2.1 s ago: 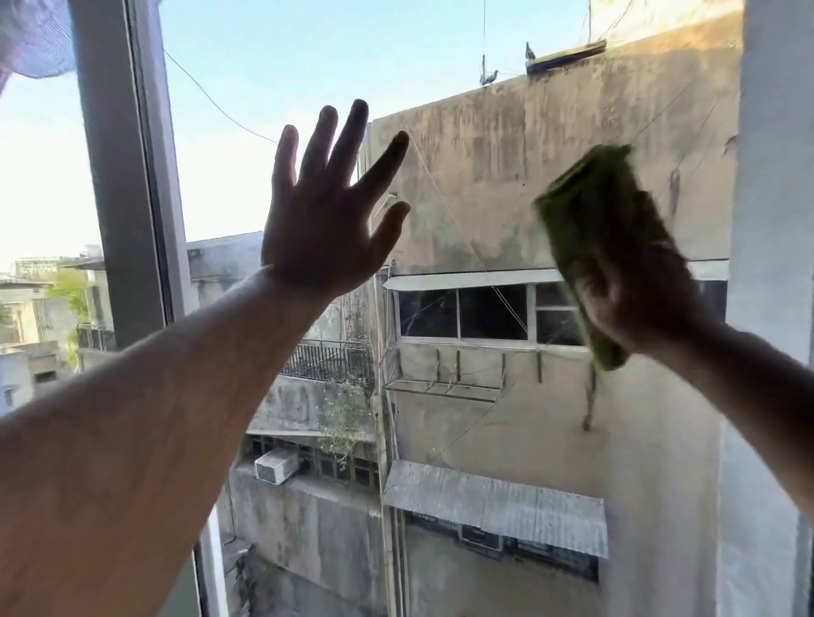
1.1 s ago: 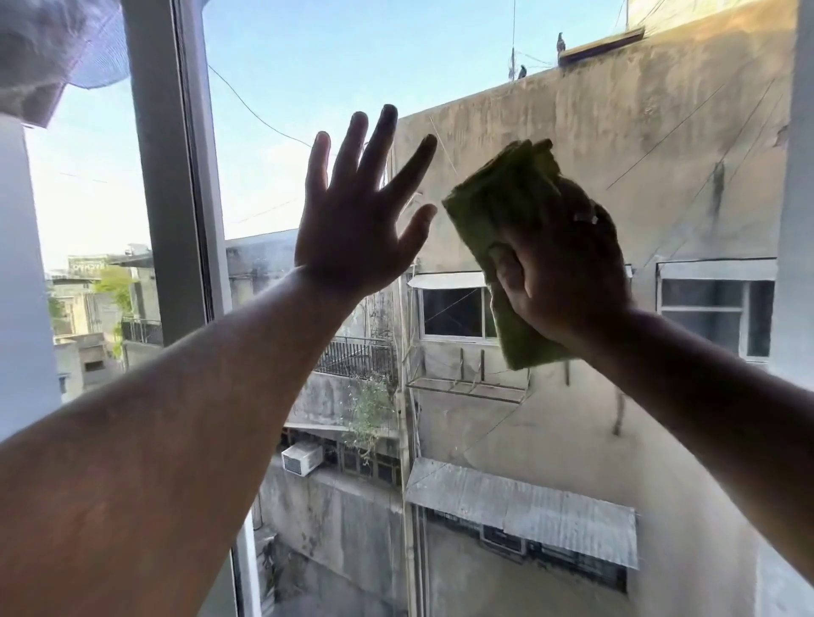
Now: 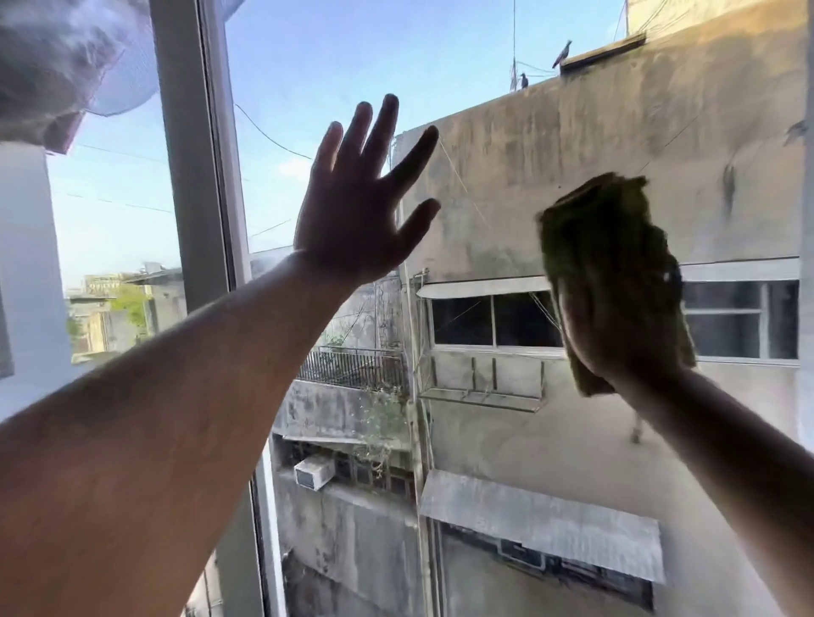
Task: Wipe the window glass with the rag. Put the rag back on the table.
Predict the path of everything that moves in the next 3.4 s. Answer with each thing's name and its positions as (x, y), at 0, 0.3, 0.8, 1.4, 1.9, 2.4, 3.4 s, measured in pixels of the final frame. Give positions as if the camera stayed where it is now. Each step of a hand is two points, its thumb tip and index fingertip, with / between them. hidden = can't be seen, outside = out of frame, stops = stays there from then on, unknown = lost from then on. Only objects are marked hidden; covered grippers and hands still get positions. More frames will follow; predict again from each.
folded green rag: (614, 282) (442, 385) (485, 384) (559, 363) (503, 420) (620, 284) outside
left hand: (430, 197)/(423, 127) (423, 189)/(420, 126) (420, 192)/(416, 128) (513, 184)/(509, 112) (509, 184)/(509, 115) (508, 182)/(504, 117) outside
right hand: (567, 272)/(582, 227) (412, 423)/(376, 384) (453, 420)/(426, 382) (523, 393)/(499, 339) (485, 451)/(451, 423) (581, 289)/(565, 240) outside/(391, 610)

